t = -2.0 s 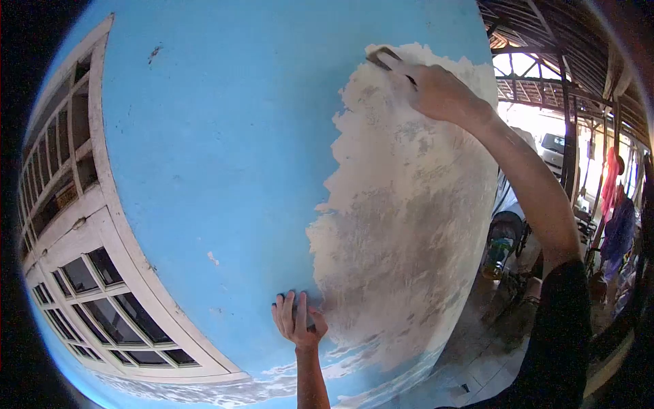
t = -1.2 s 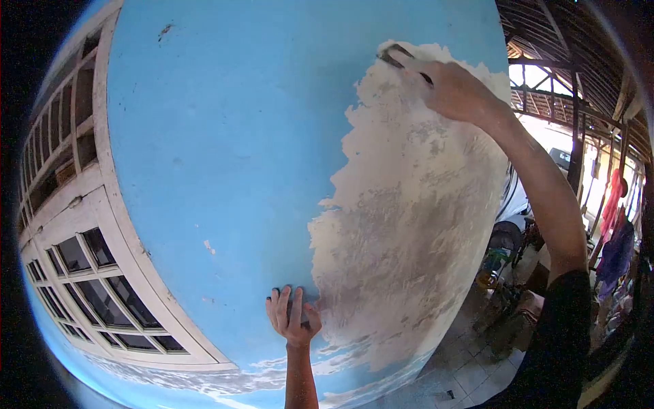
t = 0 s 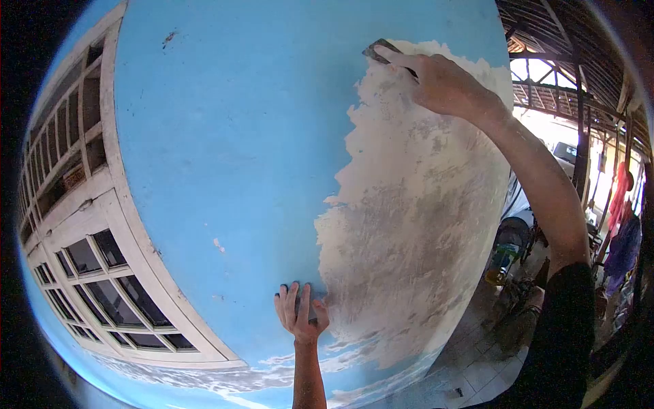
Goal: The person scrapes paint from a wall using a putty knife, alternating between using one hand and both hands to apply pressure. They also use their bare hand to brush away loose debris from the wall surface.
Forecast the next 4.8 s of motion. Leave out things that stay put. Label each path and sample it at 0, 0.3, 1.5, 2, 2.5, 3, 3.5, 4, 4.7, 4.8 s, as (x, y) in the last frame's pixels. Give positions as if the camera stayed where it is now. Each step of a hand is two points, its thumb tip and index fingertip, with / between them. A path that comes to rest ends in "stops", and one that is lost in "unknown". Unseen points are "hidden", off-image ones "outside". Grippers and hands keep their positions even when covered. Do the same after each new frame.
metal putty knife: (387, 55) (389, 63) (396, 58) (391, 83) (375, 68) (382, 81) (382, 69) (388, 100) (381, 114) (380, 117)
right hand: (400, 74)/(389, 55) (403, 82)/(385, 57) (406, 77)/(392, 50) (402, 101)/(388, 80) (393, 93)/(383, 80) (394, 97)/(381, 76) (393, 85)/(379, 60) (401, 127)/(386, 99) (395, 134)/(377, 103) (393, 135)/(373, 104)

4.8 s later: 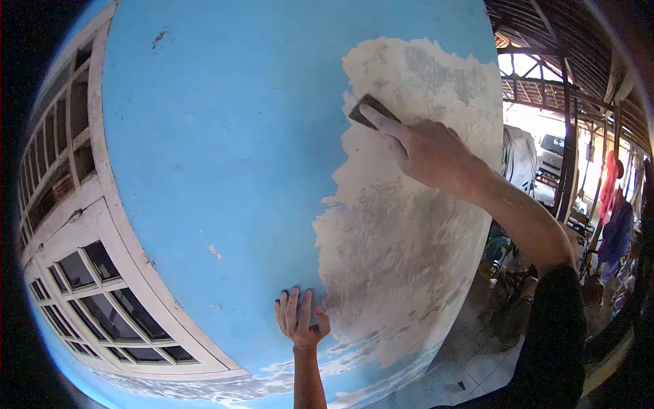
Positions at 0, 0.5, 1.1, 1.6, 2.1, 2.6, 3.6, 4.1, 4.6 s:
metal putty knife: (376, 115) (371, 94) (374, 90) (364, 77) (371, 80) (363, 68) (373, 102) (352, 74) (356, 77)
right hand: (389, 132)/(369, 101) (385, 113)/(369, 84) (389, 111)/(375, 87) (379, 101)/(367, 84) (382, 97)/(372, 79) (376, 86)/(360, 62) (382, 120)/(363, 90) (366, 93)/(352, 69) (367, 98)/(350, 67)

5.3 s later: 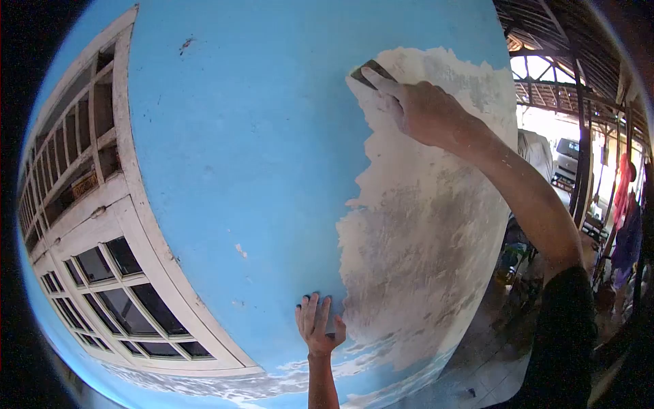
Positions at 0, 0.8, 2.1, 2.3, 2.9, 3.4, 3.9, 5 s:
metal putty knife: (376, 79) (425, 168) (470, 332) (469, 294) (385, 156) (389, 163) (384, 167) (383, 159)
left hand: (334, 316)/(328, 299) (375, 289)/(379, 264) (421, 351)/(418, 340) (385, 371)/(381, 361) (342, 362)/(314, 345) (349, 355)/(307, 338) (353, 358)/(310, 341) (353, 361)/(311, 341)
right hand: (393, 102)/(378, 77) (434, 188)/(423, 160) (471, 334)/(468, 327) (469, 299)/(464, 284) (403, 189)/(390, 155) (402, 192)/(390, 158) (397, 194)/(383, 160) (398, 191)/(383, 158)

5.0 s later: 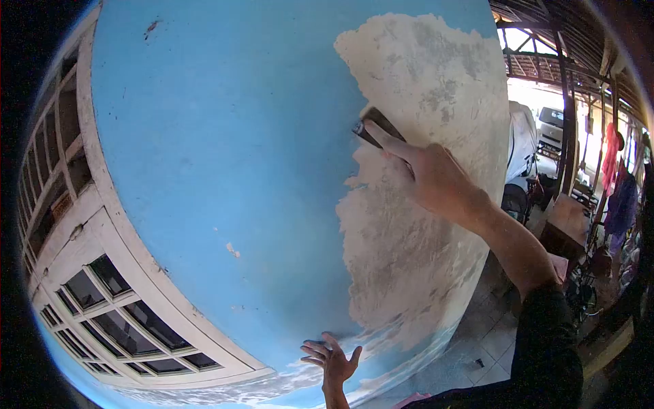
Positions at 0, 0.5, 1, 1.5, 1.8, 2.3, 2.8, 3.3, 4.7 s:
metal putty knife: (381, 131) (392, 159) (369, 142) (386, 151) (384, 140) (390, 128) (384, 108) (400, 115) (371, 69)
right hand: (401, 165)/(381, 130) (404, 182)/(385, 147) (388, 179)/(370, 141) (391, 173)/(375, 138) (391, 159)/(375, 124) (403, 155)/(387, 123) (394, 132)/(380, 104) (410, 136)/(392, 107) (390, 92)/(367, 70)

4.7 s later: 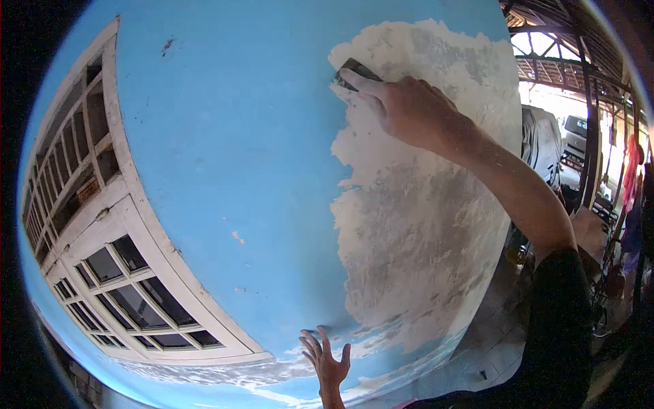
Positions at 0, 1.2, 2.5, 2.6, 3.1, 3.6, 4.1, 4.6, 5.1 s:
metal putty knife: (362, 79) (378, 109) (344, 111) (335, 97) (347, 104) (355, 109) (353, 89) (338, 64) (341, 65)
left hand: (351, 347)/(320, 329) (353, 347)/(320, 330) (338, 352)/(306, 338) (339, 351)/(306, 337) (336, 353)/(303, 339) (321, 359)/(296, 348) (331, 353)/(306, 342) (341, 349)/(314, 337) (341, 348)/(315, 336)
right hand: (379, 101)/(359, 80) (387, 125)/(368, 97) (355, 134)/(340, 104) (349, 122)/(333, 93) (354, 121)/(342, 94) (356, 122)/(343, 95) (360, 106)/(345, 79) (360, 92)/(336, 61) (360, 90)/(343, 62)

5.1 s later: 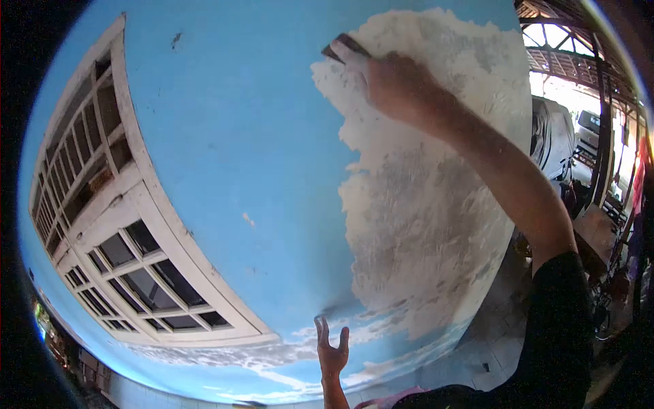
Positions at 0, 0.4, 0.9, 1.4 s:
metal putty knife: (348, 53) (345, 50) (363, 62) (370, 96)
right hand: (367, 77)/(350, 50) (359, 73)/(341, 46) (374, 82)/(356, 58) (381, 113)/(363, 86)

